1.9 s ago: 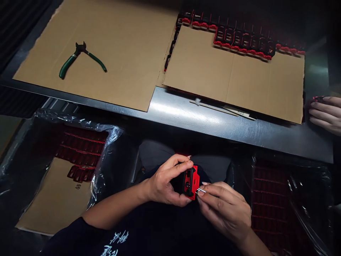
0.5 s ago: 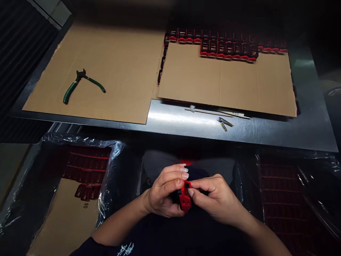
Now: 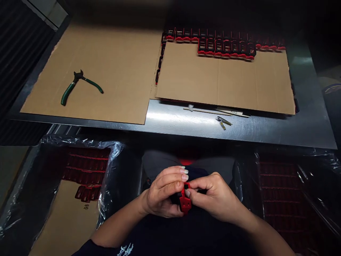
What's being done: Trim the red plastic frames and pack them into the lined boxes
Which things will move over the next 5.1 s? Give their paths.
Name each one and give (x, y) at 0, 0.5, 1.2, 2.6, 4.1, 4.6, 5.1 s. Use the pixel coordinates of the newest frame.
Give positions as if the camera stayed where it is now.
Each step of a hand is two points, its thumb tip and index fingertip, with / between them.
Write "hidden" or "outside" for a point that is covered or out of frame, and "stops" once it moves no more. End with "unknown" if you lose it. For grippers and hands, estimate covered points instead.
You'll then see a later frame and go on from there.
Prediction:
red and black plastic frame: (185, 198) (185, 199) (183, 197) (189, 178) hidden hidden hidden
left hand: (189, 212)/(185, 184) (190, 211)/(186, 185) (190, 215)/(184, 182) (192, 196)/(185, 163) unknown
right hand: (187, 193)/(186, 207) (189, 194)/(190, 210) (186, 189)/(188, 204) (192, 182)/(185, 179) (176, 171)/(176, 169) (281, 59)/(274, 63) (253, 96)/(256, 98)

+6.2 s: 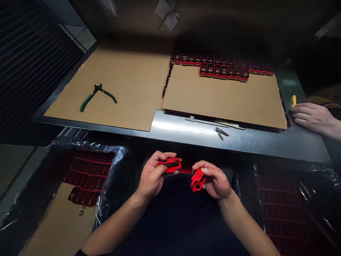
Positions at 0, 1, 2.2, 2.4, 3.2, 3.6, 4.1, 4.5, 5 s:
red and black plastic frame: (170, 166) (180, 191) (178, 204) (183, 205) (183, 188) stops
left hand: (172, 166)/(168, 161) (192, 197)/(190, 193) (189, 186)/(192, 174) (199, 190)/(198, 176) (201, 196)/(194, 165) (196, 199)/(197, 165) (194, 200)/(197, 166) (190, 194)/(199, 167) (187, 192)/(196, 166)
right hand: (201, 170)/(193, 171) (207, 171)/(198, 167) (198, 185)/(197, 185) (196, 187)/(193, 186) (197, 186)/(191, 185) (196, 186)/(191, 184) (197, 186)/(192, 186) (198, 186)/(192, 185) (202, 183)/(199, 179)

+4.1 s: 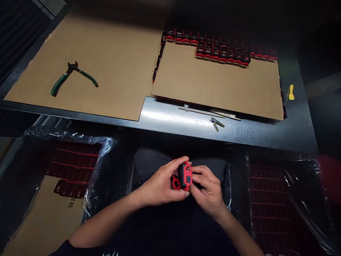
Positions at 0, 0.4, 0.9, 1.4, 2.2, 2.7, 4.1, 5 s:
red and black plastic frame: (186, 176) (187, 176) (185, 176) (187, 179) (187, 176) (188, 176) (185, 176) (184, 183)
left hand: (185, 192)/(189, 158) (181, 186)/(192, 159) (178, 185)/(189, 158) (180, 188)/(191, 161) (185, 191)/(190, 159) (184, 190)/(191, 160) (182, 185)/(187, 157) (182, 196)/(185, 165)
right hand: (188, 179)/(183, 179) (189, 179)/(183, 178) (194, 175)/(191, 171) (190, 179)/(187, 177) (190, 178)/(188, 176) (200, 164)/(189, 183) (193, 178)/(186, 179) (214, 127)/(217, 123)

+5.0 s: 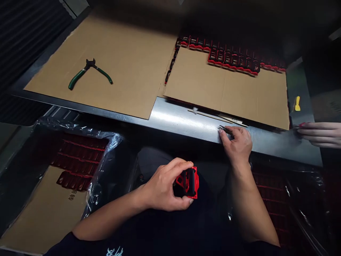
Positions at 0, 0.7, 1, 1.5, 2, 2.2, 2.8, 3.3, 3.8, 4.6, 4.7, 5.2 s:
red and black plastic frame: (192, 183) (193, 188) (191, 189) (192, 189) (192, 189) (192, 188) (191, 188) (172, 183) (180, 192) (180, 189) (180, 188) (182, 186)
red and black plastic frame: (181, 183) (182, 185) (179, 185) (180, 186) (181, 186) (180, 187) (179, 186) (181, 192) (172, 189) (171, 185) (171, 185) (174, 186)
metal nail clipper: (226, 130) (203, 195) (203, 194) (203, 198) (203, 198) (202, 197) (199, 198) (218, 127) (215, 123) stops
left hand: (188, 196)/(195, 166) (191, 204)/(199, 169) (189, 202)/(197, 169) (189, 203)/(197, 169) (190, 203)/(198, 169) (191, 201)/(198, 168) (192, 203)/(195, 168) (177, 206)/(175, 165) (184, 207)/(181, 177) (185, 207)/(178, 170) (186, 208)/(179, 169) (190, 208)/(185, 170)
right hand: (221, 131)/(225, 128) (197, 201)/(199, 202) (200, 203)/(195, 203) (199, 205)/(197, 208) (199, 207)/(197, 208) (198, 207)/(196, 207) (198, 204)/(195, 205) (214, 128)/(217, 128) (181, 191)/(178, 186) (189, 184)/(179, 182) (188, 188)/(177, 183) (186, 198)/(183, 176)

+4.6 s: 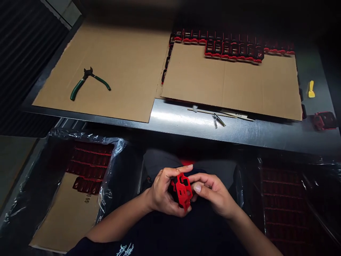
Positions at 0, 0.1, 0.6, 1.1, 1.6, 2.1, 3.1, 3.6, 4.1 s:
red and black plastic frame: (184, 192) (184, 192) (185, 189) (187, 186) (189, 184) (189, 184) (193, 183) (195, 180) outside
red and black plastic frame: (174, 188) (174, 188) (177, 189) (179, 186) (180, 182) (181, 182) (182, 181) (184, 179) (192, 170)
left hand: (190, 210)/(180, 173) (192, 211)/(181, 172) (196, 211)/(187, 172) (191, 198)/(189, 171) (192, 197)/(190, 165) (194, 196)/(193, 167) (198, 203)/(194, 165) (199, 198)/(196, 163) (200, 178)/(194, 172)
right hand: (192, 188)/(182, 184) (192, 192)/(181, 186) (190, 202)/(187, 178) (190, 200)/(187, 175) (192, 194)/(188, 175) (196, 190)/(190, 177) (200, 185)/(195, 180) (201, 185)/(193, 175) outside

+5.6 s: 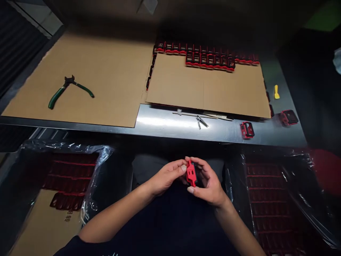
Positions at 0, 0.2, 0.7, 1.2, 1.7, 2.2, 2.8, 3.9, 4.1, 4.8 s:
red and black plastic frame: (191, 174) (187, 176) (187, 172) (184, 170) (184, 171) (182, 176) (183, 178) (183, 179) (183, 180) (189, 180)
left hand: (191, 167)/(194, 170) (183, 172)/(185, 159) (183, 180)/(181, 175) (179, 177)/(178, 178) (176, 182)/(179, 174) (185, 191)/(182, 169) (185, 191)/(183, 165) (179, 189)/(183, 159) (178, 189)/(187, 168) (179, 185)/(182, 180)
right hand: (189, 188)/(191, 159) (188, 188)/(184, 166) (191, 165)/(191, 159) (192, 170)/(189, 166) (185, 178)/(182, 171) (186, 183)/(178, 182) (187, 182)/(178, 182) (188, 178)/(184, 178) (189, 176)/(186, 176) (182, 195)/(188, 187)

